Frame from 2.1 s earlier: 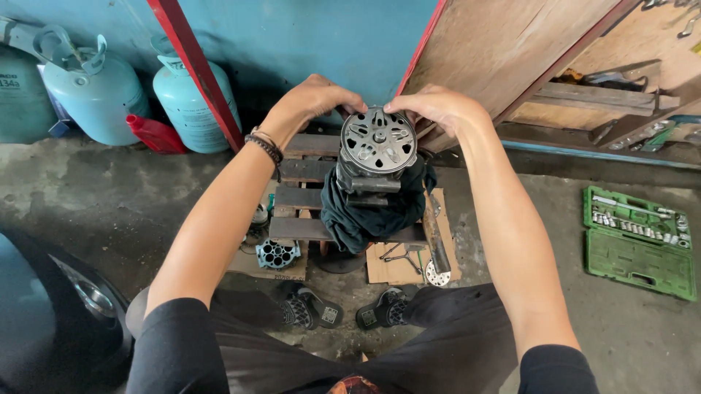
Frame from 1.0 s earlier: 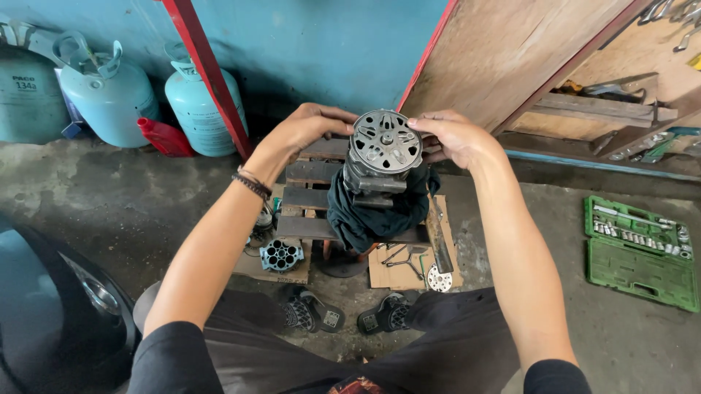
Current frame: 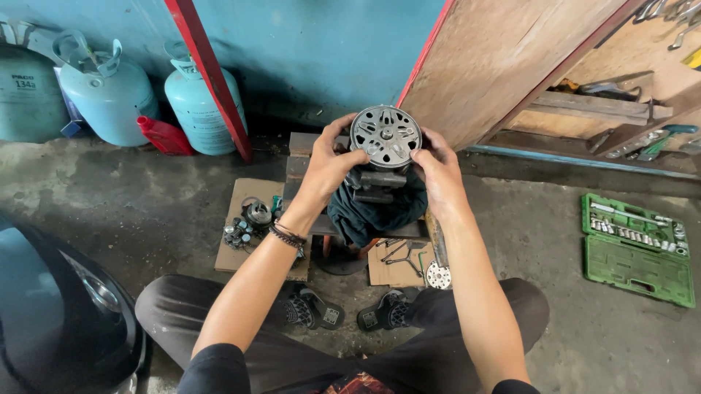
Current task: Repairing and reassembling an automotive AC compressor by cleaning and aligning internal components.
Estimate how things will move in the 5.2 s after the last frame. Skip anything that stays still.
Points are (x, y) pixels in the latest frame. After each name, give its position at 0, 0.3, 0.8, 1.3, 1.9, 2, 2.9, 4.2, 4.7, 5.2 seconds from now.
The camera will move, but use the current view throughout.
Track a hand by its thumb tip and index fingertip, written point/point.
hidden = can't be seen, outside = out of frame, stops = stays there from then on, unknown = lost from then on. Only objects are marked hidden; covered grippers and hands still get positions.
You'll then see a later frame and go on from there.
silver perforated valve plate: (439, 276) (439, 276) (439, 276) (439, 276) (439, 276) (439, 276) (439, 276) (414, 277) (401, 289) (391, 288)
left hand: (366, 159)/(359, 118) (375, 161)/(360, 117) (385, 157)/(363, 115) (365, 146)/(366, 113) (354, 122)/(359, 119) (344, 114)/(348, 105) (333, 202)/(335, 200) (394, 277)/(386, 265) (389, 274)/(382, 266) (373, 280)/(366, 274)
right hand: (411, 152)/(415, 130) (402, 161)/(416, 128) (391, 161)/(415, 126) (419, 149)/(419, 128) (417, 123)/(419, 126) (428, 115)/(427, 115) (498, 197)/(488, 202) (424, 275)/(425, 276) (404, 289)/(411, 300) (395, 287)/(407, 295)

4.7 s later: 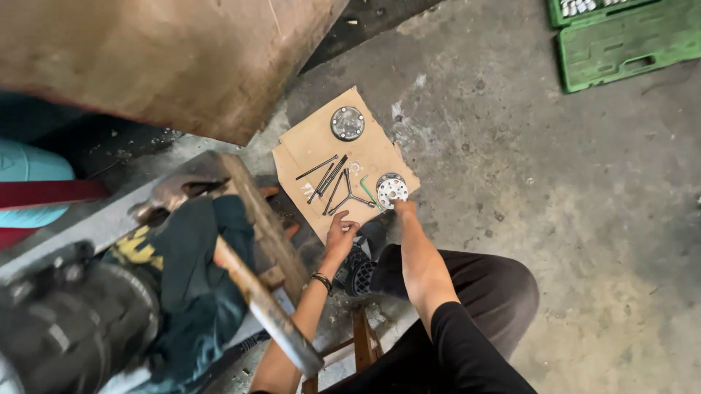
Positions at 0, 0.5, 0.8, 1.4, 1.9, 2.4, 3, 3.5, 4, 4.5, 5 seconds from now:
silver perforated valve plate: (392, 193) (383, 193) (379, 188) (382, 189) (377, 189) (346, 181) (327, 203) (323, 204) (324, 212) (328, 213) (332, 213)
dark round cut-out gasket: hidden hidden hidden hidden (371, 196) (347, 193) (338, 216) (338, 213) (338, 221) (341, 225) (343, 226)
bunch of small metal washers: (356, 169) (356, 169) (356, 169) (356, 169) (356, 169) (356, 169) (356, 169) (358, 173) (379, 182) (383, 182) (405, 204)
left hand: (357, 224)/(348, 213) (345, 235)/(338, 226) (344, 236)/(339, 228) (347, 241)/(340, 231) (347, 243)/(341, 235) (343, 195)/(330, 192) (325, 211)/(325, 211) (321, 214)/(323, 215) (322, 222)/(323, 222) (327, 223)/(327, 221) (330, 223)/(331, 224)
right hand: (392, 201)/(405, 202) (384, 199)/(400, 197) (386, 192)/(390, 194) (377, 204)/(400, 177) (379, 191)/(390, 181) (350, 182)/(350, 185) (353, 178)/(352, 184) (359, 189)/(353, 174) (371, 195)/(381, 181) (375, 192)/(385, 182) (399, 203)/(414, 211)

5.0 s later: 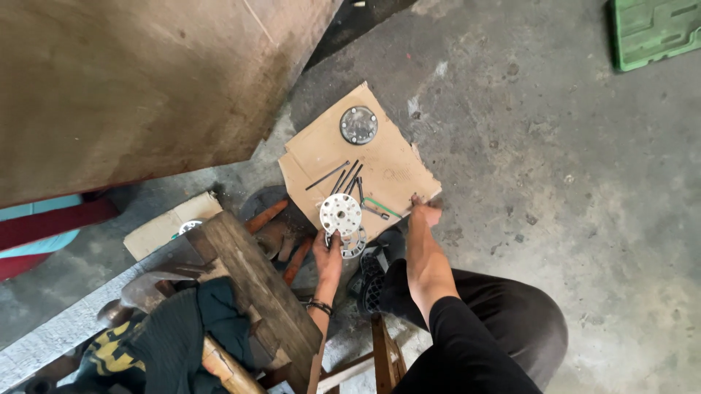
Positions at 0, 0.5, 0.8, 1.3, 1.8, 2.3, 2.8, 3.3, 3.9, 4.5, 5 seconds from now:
silver perforated valve plate: (341, 214) (353, 231) (356, 236) (276, 349) outside (119, 356) outside outside outside (52, 381) (96, 274)
dark round cut-out gasket: (350, 242) (357, 262) (359, 271) outside outside outside outside stops
bunch of small metal washers: (419, 201) (418, 173) (429, 122) (524, 132) (543, 282) (482, 313) (434, 359) outside outside outside outside
left hand: (337, 231)/(339, 231) (347, 245)/(349, 245) (351, 242)/(346, 237) (264, 374)/(267, 353) outside/(106, 383) (128, 365)/(110, 346) outside/(93, 380) outside outside (40, 371)/(23, 344) (89, 261)/(59, 249)
right hand: (414, 196)/(429, 203) (422, 165)/(423, 163) (439, 112)/(437, 113) (561, 110)/(544, 108) (577, 277)/(565, 276) (502, 307)/(504, 306) (447, 353)/(442, 334) outside/(320, 387) outside outside/(305, 383) (308, 391)/(307, 377)

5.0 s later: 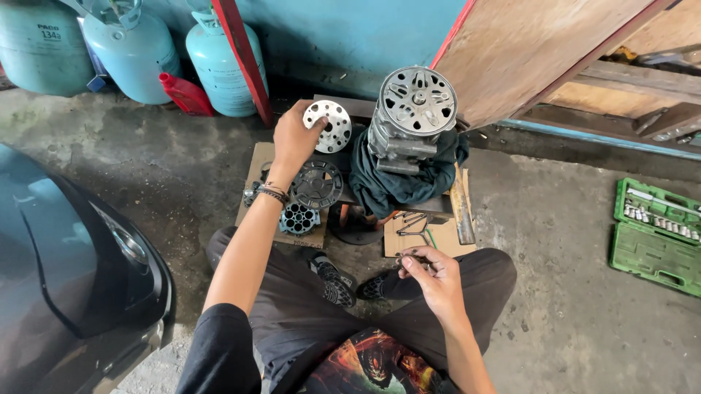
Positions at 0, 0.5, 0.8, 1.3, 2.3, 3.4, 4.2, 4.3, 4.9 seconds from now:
silver perforated valve plate: (326, 126) (327, 132) (327, 132) (327, 132) (327, 132) (265, 128) (274, 158) (274, 159) (286, 176)
dark round cut-out gasket: (317, 184) (317, 184) (317, 184) (294, 179) (323, 190) (319, 185) stops
bunch of small metal washers: (404, 259) (405, 262) (399, 257) (386, 251) (385, 240) (327, 165) (327, 132) stops
left hand: (325, 120)/(315, 105) (298, 123)/(299, 118) (291, 159)/(291, 166) (280, 174)/(279, 171) (304, 173)/(304, 167) (250, 144)/(250, 146) (259, 173)/(257, 175) (258, 174)/(257, 176) (269, 193)/(265, 194)
right hand: (405, 258)/(403, 255) (405, 258)/(401, 254) (399, 257)/(397, 257) (389, 250)/(385, 248) (389, 241)/(387, 239) (325, 168)/(321, 167) (320, 134)/(323, 138) (316, 140)/(321, 137) (383, 203)/(388, 187)

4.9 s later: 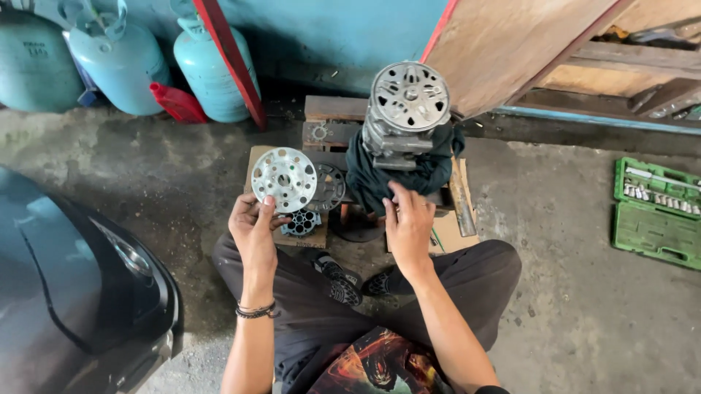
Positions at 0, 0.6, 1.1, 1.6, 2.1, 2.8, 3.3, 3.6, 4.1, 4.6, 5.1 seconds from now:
silver perforated valve plate: (284, 180) (301, 184) (316, 192) (341, 199) (352, 213) (343, 207) (334, 207) (343, 217) (362, 207) (349, 211) (345, 210)
dark green rag: (392, 181) (392, 181) (404, 193) (400, 194) (407, 196) (383, 187) (380, 195) (381, 191) (388, 200) (382, 204) (382, 203)
left hand: (267, 198)/(264, 199) (282, 199)/(279, 200) (294, 204)/(294, 203) (316, 210)/(321, 205) (318, 212)/(326, 203) (307, 219)/(340, 198) (311, 226)/(338, 206) (316, 232)/(333, 189) (336, 214)/(355, 196) (307, 223)/(333, 204) (304, 224)/(321, 195)
right hand: (383, 200)/(386, 184) (408, 208)/(420, 180) (396, 222)/(405, 213) (412, 192)/(433, 181) (410, 225)/(416, 218) (342, 227)/(356, 185) (342, 262)/(354, 195) (348, 249)/(371, 187) (344, 300)/(347, 216) (336, 319)/(335, 236) (332, 303)/(342, 224)

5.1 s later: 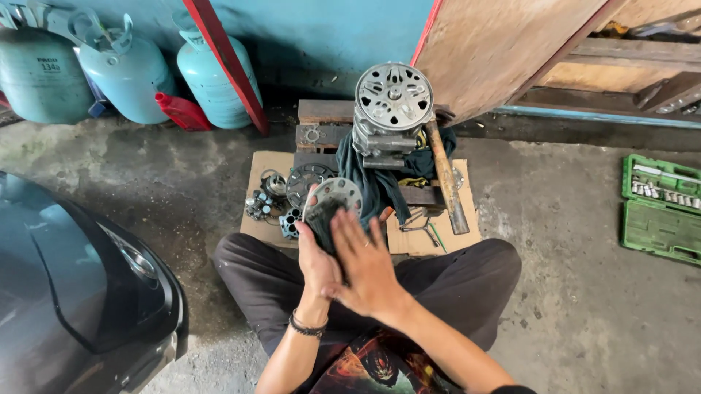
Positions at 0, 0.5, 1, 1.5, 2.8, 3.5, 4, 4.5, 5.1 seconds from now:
silver perforated valve plate: (333, 206) (331, 206) (331, 213) (335, 220) (338, 232) (336, 234) (340, 236) (340, 233) (346, 233)
left hand: (294, 221)/(311, 193) (286, 224)/(301, 192) (285, 223)/(308, 188) (300, 227)/(329, 184) (306, 242)/(342, 194) (304, 247)/(346, 195) (312, 247)/(355, 197) (308, 242)/(345, 193) (305, 234)/(346, 196)
right hand: (320, 296)/(331, 220) (325, 277)/(336, 217) (381, 221)/(383, 206) (337, 240)/(329, 211) (343, 226)/(339, 205) (351, 231)/(336, 207) (351, 225)/(351, 207) (345, 227)/(337, 209) (374, 211)/(373, 197)

